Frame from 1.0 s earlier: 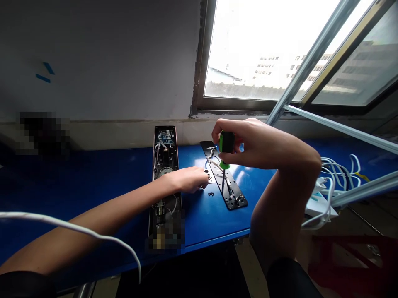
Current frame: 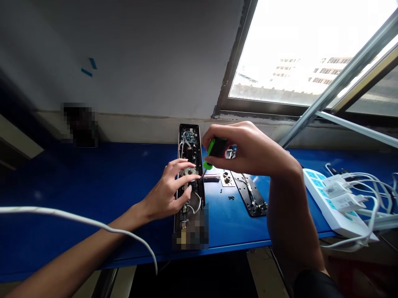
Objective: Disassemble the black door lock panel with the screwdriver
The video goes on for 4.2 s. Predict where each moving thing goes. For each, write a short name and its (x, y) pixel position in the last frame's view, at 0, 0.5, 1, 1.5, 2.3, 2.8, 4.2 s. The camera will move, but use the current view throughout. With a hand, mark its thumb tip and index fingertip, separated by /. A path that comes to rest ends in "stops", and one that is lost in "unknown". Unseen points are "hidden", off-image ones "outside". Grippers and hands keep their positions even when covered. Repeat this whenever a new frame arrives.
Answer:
green and black screwdriver: (211, 158) (211, 160) (215, 164) (212, 171) (209, 164) stops
right hand: (210, 159)/(207, 152) (204, 163)/(207, 156) (197, 170)/(209, 166) (209, 174)/(191, 168) (204, 169)/(188, 154) (203, 165)/(195, 163) (205, 167)/(193, 160)

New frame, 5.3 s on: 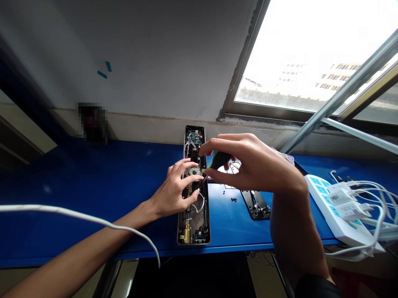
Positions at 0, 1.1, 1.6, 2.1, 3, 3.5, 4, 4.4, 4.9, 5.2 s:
green and black screwdriver: (215, 164) (222, 157) (225, 154) (223, 158) (222, 157) (228, 155) (244, 164) (247, 165) stops
left hand: (197, 190)/(203, 180) (199, 190)/(204, 180) (197, 184)/(200, 183) (195, 181)/(197, 181) (196, 183)/(200, 180) (197, 184)/(201, 184) (220, 185)/(218, 189) (221, 181)/(217, 187) (219, 185)/(218, 191) (219, 185)/(219, 190)
right hand: (210, 169)/(201, 158) (222, 155)/(208, 142) (226, 152)/(213, 137) (224, 157)/(210, 147) (222, 157)/(209, 149) (230, 152)/(220, 145) (243, 161)/(229, 151) (248, 163)/(235, 153) (255, 163)/(241, 154) (258, 164)/(242, 154)

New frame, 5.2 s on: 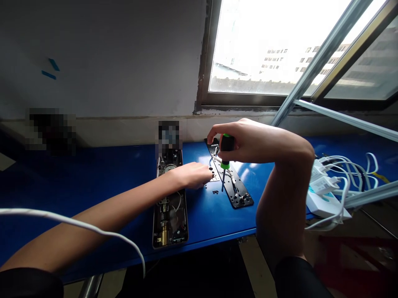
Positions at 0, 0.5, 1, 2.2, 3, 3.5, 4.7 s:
green and black screwdriver: (226, 157) (224, 158) (224, 157) (197, 187) (199, 193) stops
left hand: (200, 180)/(200, 186) (202, 180)/(199, 186) (199, 180)/(198, 185) (167, 175)/(175, 171) (159, 151)/(165, 146) (154, 140)/(158, 141) (156, 141)/(156, 141)
right hand: (225, 155)/(210, 147) (222, 155)/(209, 147) (222, 155)/(209, 147) (192, 181)/(191, 176) (184, 151)/(187, 147) (163, 131)/(163, 132) (162, 141)/(160, 145)

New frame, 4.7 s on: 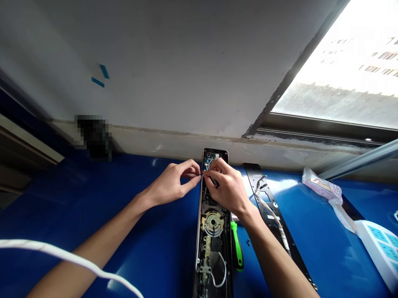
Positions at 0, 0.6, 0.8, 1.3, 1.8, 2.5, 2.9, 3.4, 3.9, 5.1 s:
thin white lock cable: (199, 211) (199, 212) (199, 212) (198, 214) (196, 214) (195, 229) stops
left hand: (203, 180)/(202, 176) (205, 191)/(200, 189) (204, 191)/(199, 192) (205, 187)/(194, 190) (203, 183)/(196, 187) (204, 186)/(196, 178) (197, 170)/(191, 168) (204, 176)/(205, 162) (207, 179)/(209, 163) (216, 193)/(222, 174)
right hand: (207, 175)/(203, 178) (206, 175)/(201, 175) (205, 175)/(200, 175) (205, 174)/(198, 174) (211, 174)/(200, 173) (207, 180)/(202, 182) (206, 185)/(198, 185) (212, 180)/(212, 176) (214, 185)/(218, 184) (231, 190)/(224, 184)

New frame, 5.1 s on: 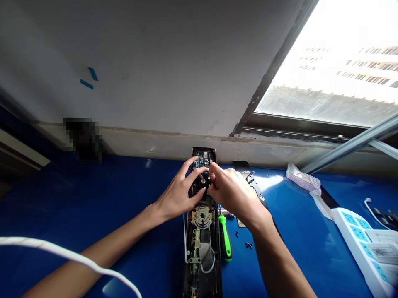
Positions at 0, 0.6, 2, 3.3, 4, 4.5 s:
green and black screwdriver: (225, 234) (225, 234) (225, 234) (285, 167) (266, 251) (260, 282)
black door lock panel: (203, 228) (203, 228) (203, 228) (204, 231) (198, 260) (198, 267)
left hand: (205, 189)/(210, 171) (203, 187)/(209, 168) (204, 191)/(214, 176) (197, 184)/(202, 159) (190, 205)/(197, 175) (190, 205)/(199, 187)
right hand: (219, 186)/(212, 180) (215, 183)/(211, 193) (220, 183)/(219, 182) (269, 158)/(281, 139) (244, 211)/(245, 185) (243, 229)/(238, 201)

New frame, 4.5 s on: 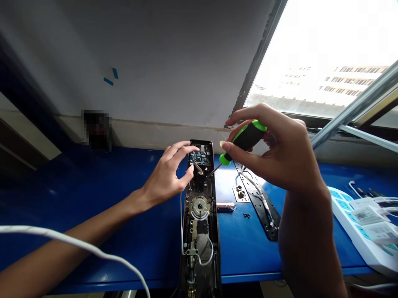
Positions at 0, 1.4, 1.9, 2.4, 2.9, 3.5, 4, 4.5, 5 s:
green and black screwdriver: (236, 147) (232, 156) (238, 161) (237, 163) (234, 167) (234, 166) (236, 165) stops
left hand: (192, 169)/(199, 153) (200, 186)/(212, 180) (204, 190)/(210, 171) (209, 200)/(211, 168) stops
right hand: (230, 147)/(226, 129) (220, 151)/(218, 140) (208, 148)/(231, 153) (227, 161)/(217, 149) (220, 161)/(216, 158) (228, 167)/(213, 149) (222, 163)/(220, 153) (223, 161)/(221, 152) (222, 160)/(216, 147)

